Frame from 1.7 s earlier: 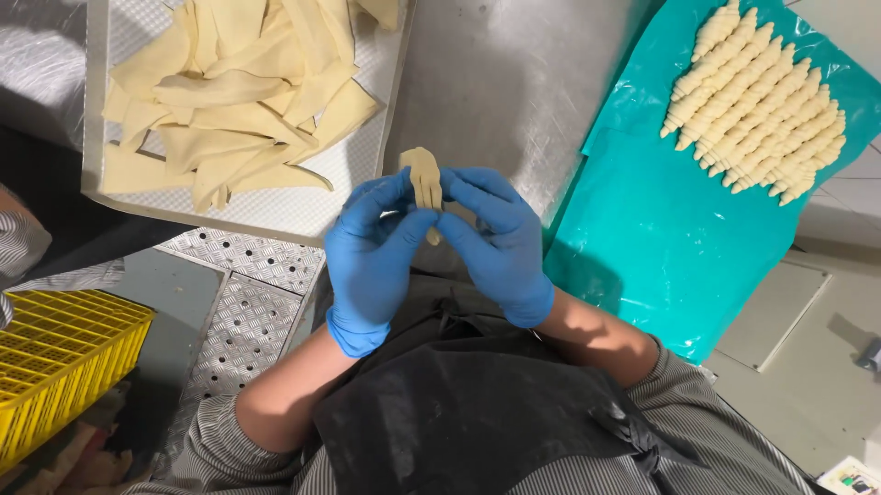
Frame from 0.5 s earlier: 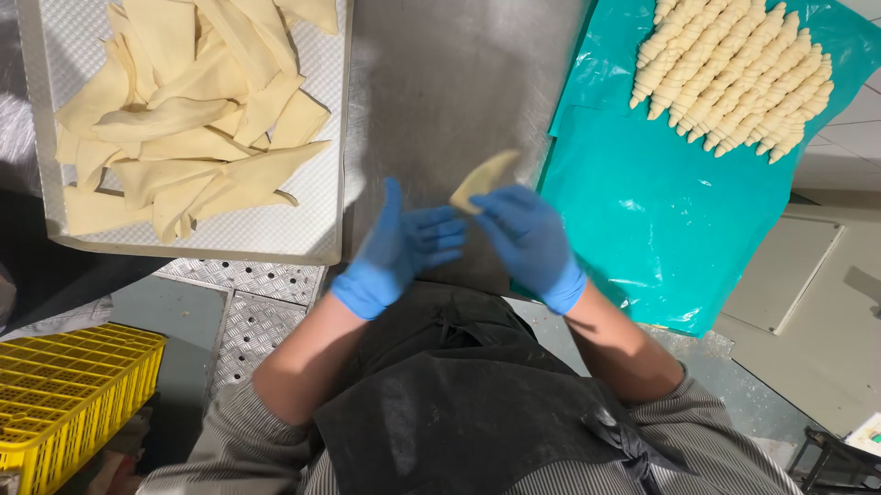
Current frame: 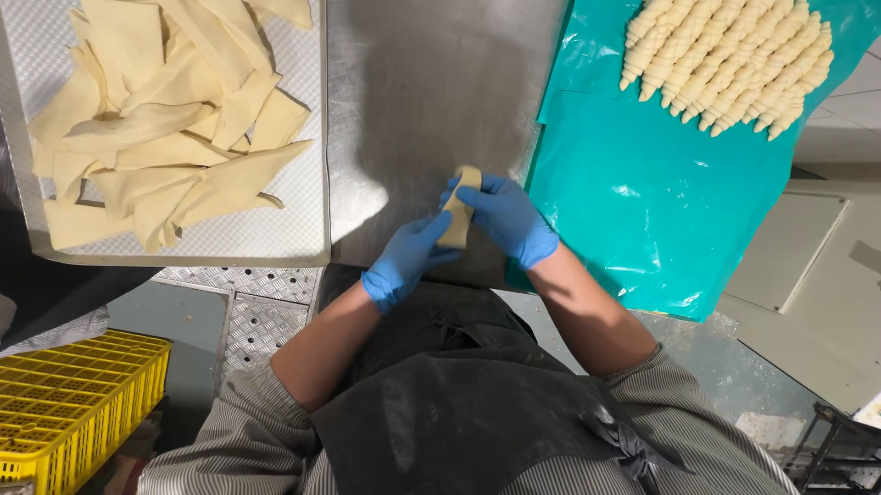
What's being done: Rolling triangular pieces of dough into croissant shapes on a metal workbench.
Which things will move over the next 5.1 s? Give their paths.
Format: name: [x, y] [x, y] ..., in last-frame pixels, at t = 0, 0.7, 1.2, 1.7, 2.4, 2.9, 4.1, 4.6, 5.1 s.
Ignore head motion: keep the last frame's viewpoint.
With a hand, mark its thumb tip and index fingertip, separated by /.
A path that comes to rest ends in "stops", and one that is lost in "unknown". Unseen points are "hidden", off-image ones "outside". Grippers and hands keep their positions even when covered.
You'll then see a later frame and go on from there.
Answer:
dough triangle rolled into a croissant: [460, 206] [448, 194] [455, 144] [453, 153] [445, 165] [450, 168] [451, 143] [451, 145] [452, 152]
left hand: [442, 219]/[454, 225] [457, 287]/[466, 235] [459, 288]/[467, 236] [459, 285]/[469, 234] [421, 234]/[427, 224] [427, 237]/[434, 227] [435, 239]/[447, 205] [433, 227]/[442, 192] [426, 210]/[423, 171]
right hand: [467, 185]/[453, 184] [443, 187]/[439, 178] [455, 76]/[454, 76] [472, 30]/[472, 29] [459, 239]/[452, 226] [461, 238]/[453, 222] [447, 248]/[452, 210] [447, 235]/[452, 197] [445, 227]/[448, 187]

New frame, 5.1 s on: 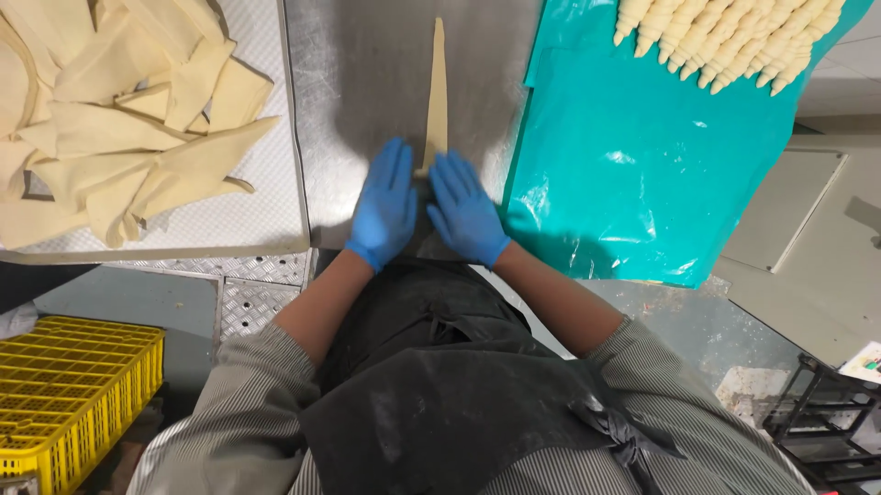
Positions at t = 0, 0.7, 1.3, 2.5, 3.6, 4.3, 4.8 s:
dough triangle rolled into a croissant: [436, 131] [428, 195] [466, 295] [534, 281] [518, 273] [524, 259] [549, 283]
left hand: [410, 195]/[406, 152] [398, 222]/[372, 182] [408, 322]/[419, 300] [441, 295]/[450, 269] [462, 282]/[469, 262] [483, 277]/[499, 255] [481, 274]/[478, 241]
right hand: [431, 212]/[433, 169] [440, 187]/[422, 170] [492, 295]/[458, 259] [548, 290]/[512, 243] [537, 287]/[501, 236] [540, 272]/[508, 222] [577, 287]/[549, 244]

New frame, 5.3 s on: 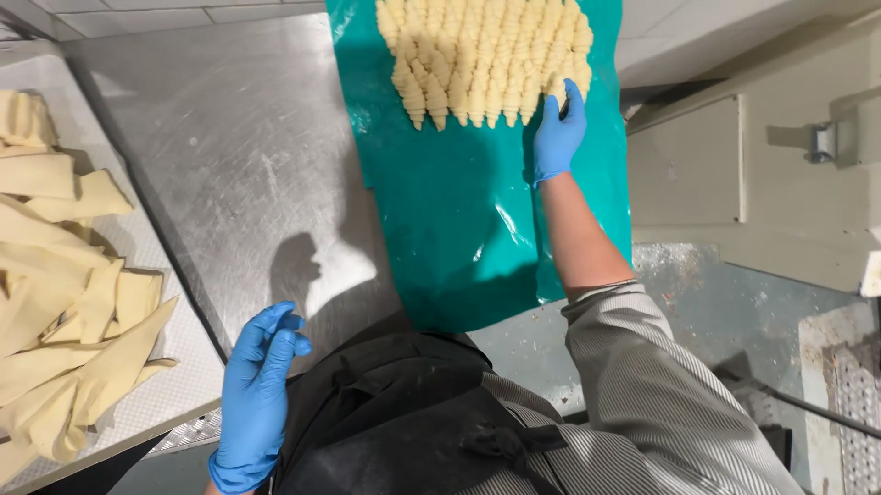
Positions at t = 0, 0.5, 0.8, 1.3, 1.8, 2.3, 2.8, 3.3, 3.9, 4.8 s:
dough triangle rolled into a croissant: hidden hidden hidden hidden [154, 306] [227, 292] [280, 248] [292, 275] [295, 280] [295, 266]
flat dough triangle: hidden hidden hidden hidden [127, 312] [170, 339] [52, 359] stops
left hand: [288, 334]/[291, 309] [169, 330]/[156, 311] outside [1, 199]/outside [138, 314]/[157, 295] [149, 355]/[170, 342] [126, 344]/[129, 333] [294, 297]/[304, 278] [343, 350]/[332, 313] [357, 364]/[342, 313]
right hand: [550, 96]/[565, 79] [517, 77]/[556, 60] [474, 139]/[486, 117] [422, 204]/[422, 181] [190, 330]/[167, 295] [245, 285]/[235, 274] [296, 257]/[287, 244] [296, 263]/[292, 266] [290, 290]/[289, 281] [253, 180]/[254, 174]

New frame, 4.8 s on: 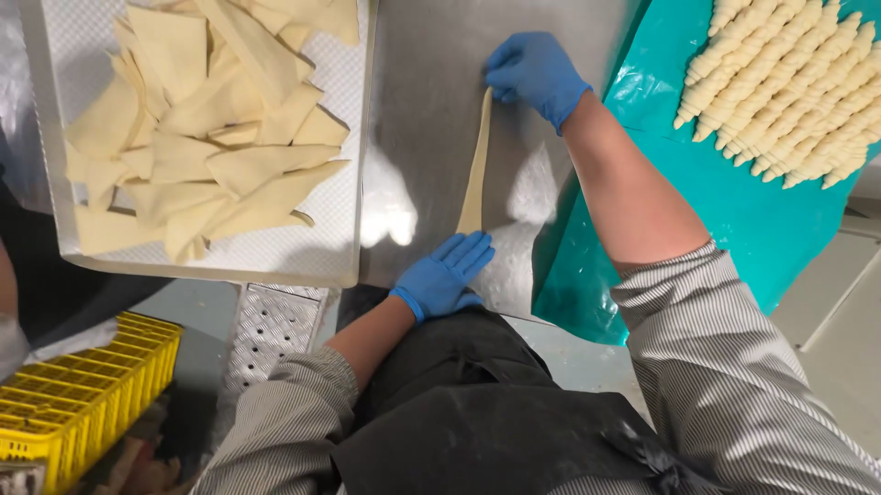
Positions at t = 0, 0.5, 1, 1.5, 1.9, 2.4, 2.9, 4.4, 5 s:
dough triangle rolled into a croissant: [476, 179] [467, 178] [469, 179] [471, 168] [473, 163] [476, 221] [549, 307] [595, 318] [584, 307]
left hand: [479, 297]/[490, 245] [444, 235]/[450, 223] [452, 261]/[461, 236] [450, 253]/[464, 218] [433, 233]/[423, 189] [439, 231]/[426, 201] [492, 329]/[505, 299] [527, 312]/[536, 295] [529, 305]/[538, 290]
right hand: [491, 72]/[492, 65] [470, 239]/[472, 223] [467, 267]/[471, 236] [465, 256]/[472, 217] [459, 236]/[462, 199] [494, 217]/[473, 194] [573, 316]/[548, 271] [608, 324]/[580, 281] [603, 314]/[575, 275]

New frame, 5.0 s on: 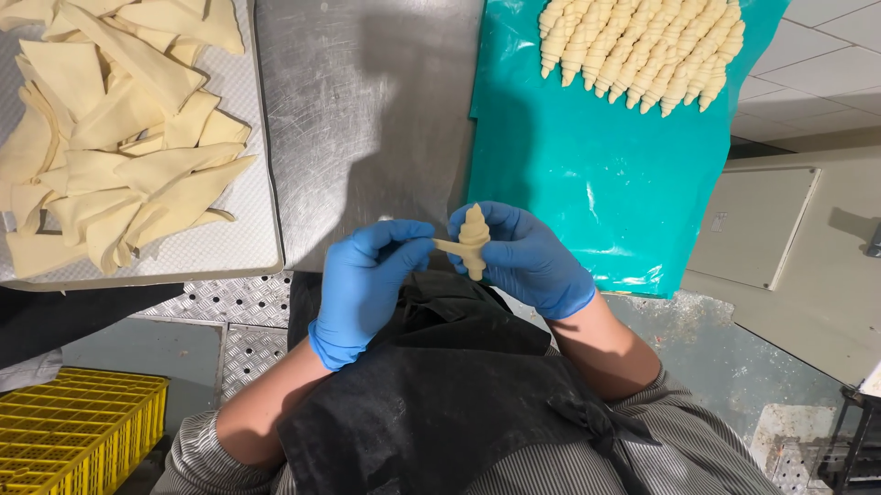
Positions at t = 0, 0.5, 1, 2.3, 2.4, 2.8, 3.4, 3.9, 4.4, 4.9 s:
dough triangle rolled into a croissant: [472, 242] [465, 239] [450, 260] [699, 116] [699, 105] [685, 93] hidden hidden hidden hidden
flat dough triangle: [169, 168] [169, 168] [169, 168] [169, 168] [169, 168] [169, 168] [169, 168] [176, 160] [350, 184] [392, 192]
left hand: [420, 247]/[427, 233] [425, 248]/[434, 235] [429, 247]/[418, 222] [417, 226]/[415, 191] [423, 227]/[421, 192] [431, 228]/[431, 197] [212, 185]/[150, 167] [165, 175]/[133, 159] [338, 216]/[335, 178] [386, 228]/[387, 206]
right hand: [486, 243]/[462, 216] [479, 235]/[457, 209] [467, 258]/[447, 235] [690, 119]/[697, 111] [690, 108]/[699, 102] [671, 99]/[709, 96] [637, 145]/[668, 121] [608, 185]/[624, 163] [387, 243]/[384, 193] [404, 234]/[409, 196]

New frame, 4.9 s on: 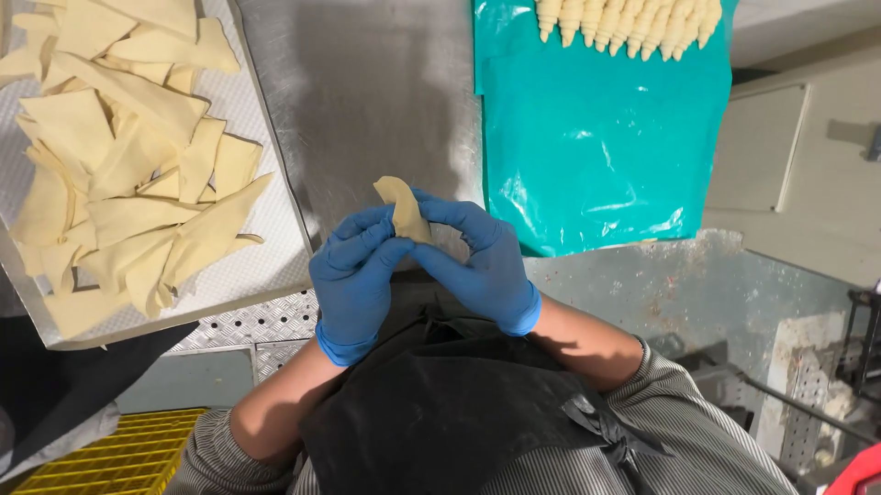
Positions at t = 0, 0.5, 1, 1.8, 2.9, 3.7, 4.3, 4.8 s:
flat dough triangle: [405, 210] [433, 205] [427, 191] [414, 192] [415, 171] [408, 170] [418, 169] [410, 151]
left hand: [403, 243]/[400, 221] [434, 244]/[428, 208] [410, 217]/[412, 192] [395, 189]/[429, 203] [430, 281]/[435, 226] [413, 249]/[413, 214] [410, 235]/[410, 225] [410, 235]/[405, 197]
right hand: [422, 247]/[421, 207] [446, 233]/[439, 230] [436, 215]/[442, 193] [435, 232]/[428, 208] [407, 142]/[405, 144] [429, 196]/[425, 184] [443, 232]/[434, 221] [423, 238]/[426, 198]

